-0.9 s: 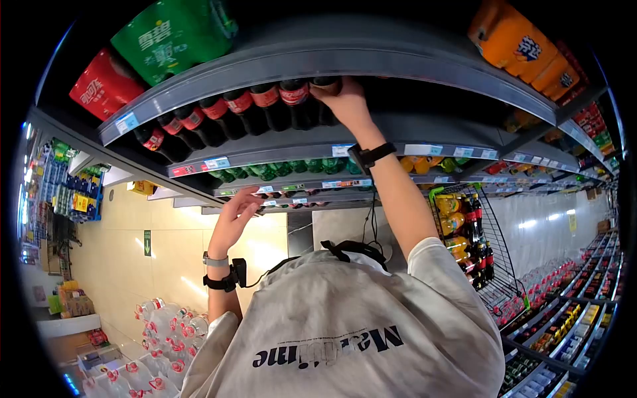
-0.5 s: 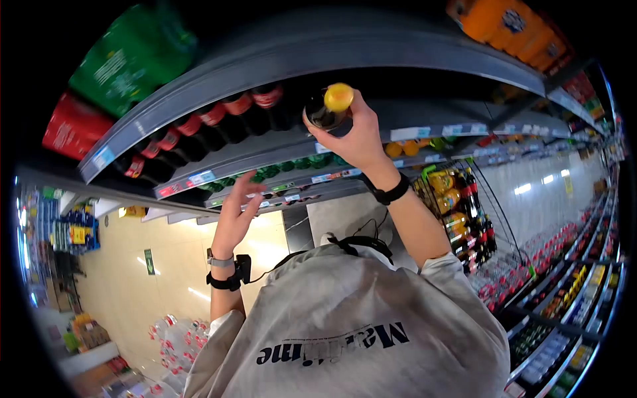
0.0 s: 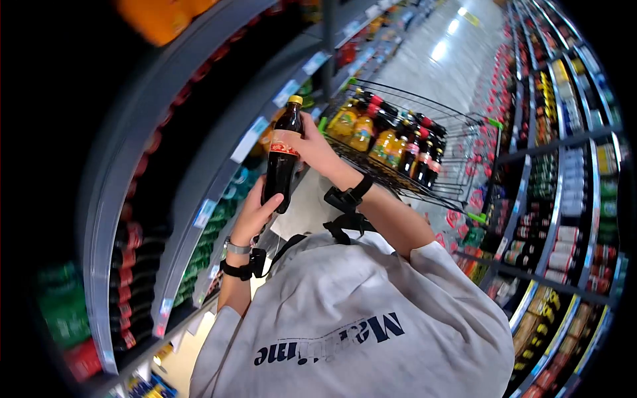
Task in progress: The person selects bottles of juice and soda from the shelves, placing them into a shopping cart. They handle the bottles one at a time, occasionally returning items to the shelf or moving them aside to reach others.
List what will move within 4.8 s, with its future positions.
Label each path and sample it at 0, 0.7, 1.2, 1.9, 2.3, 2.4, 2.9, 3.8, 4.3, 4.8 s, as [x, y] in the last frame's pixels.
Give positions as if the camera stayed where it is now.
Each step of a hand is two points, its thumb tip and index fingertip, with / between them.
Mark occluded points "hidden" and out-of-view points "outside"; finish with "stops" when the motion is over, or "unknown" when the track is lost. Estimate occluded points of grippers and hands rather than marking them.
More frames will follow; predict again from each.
cola bottle with yellow cap: [283, 157] [391, 131] [398, 148] hidden hidden hidden hidden [409, 155] stops
cola bottle with yellow cap: [140, 236] [140, 236] [140, 236] [140, 236] [140, 236] [145, 238] [141, 251] [356, 108] [380, 134] [376, 133]
left hand: [283, 192]/[276, 174] [323, 152]/[314, 134] [312, 154]/[300, 141] [215, 215]/[209, 201] [190, 288]/[184, 276] [189, 312]/[182, 302] [191, 306]/[179, 295] [342, 142]/[331, 120] [274, 175]/[264, 166] [242, 213]/[232, 207]
right hand: [278, 133]/[286, 121] [390, 117]/[409, 109] [393, 135]/[406, 125] [306, 155]/[294, 143] [154, 233]/[144, 215] [130, 236]/[122, 219] [147, 260]/[130, 239] [362, 87]/[363, 88] [374, 117]/[385, 116] [375, 124]/[390, 114]

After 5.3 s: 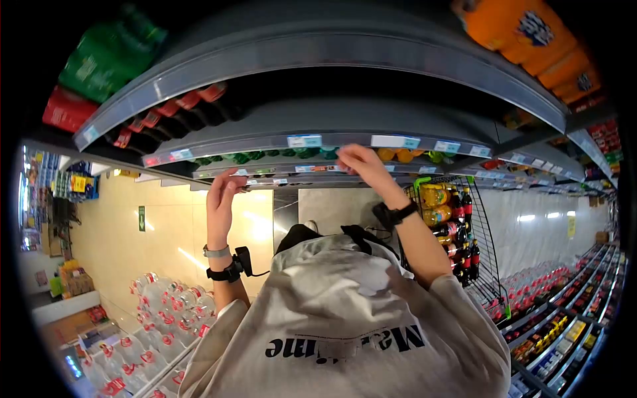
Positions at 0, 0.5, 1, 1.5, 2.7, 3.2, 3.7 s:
cola bottle with yellow cap: hidden [217, 96] [218, 167] [399, 198] [438, 206] stops
left hand: [233, 178]/[238, 167] [159, 221]/[164, 208] [198, 210]/[184, 170] [368, 216]/[372, 194] [361, 208]/[367, 186] [371, 198]/[378, 180] [282, 211]/[297, 197]
right hand: [343, 153]/[338, 154] [195, 99]/[212, 66] [210, 191]/[206, 142] [405, 197]/[443, 182] [444, 198]/[462, 204] [465, 213]/[464, 206] outside

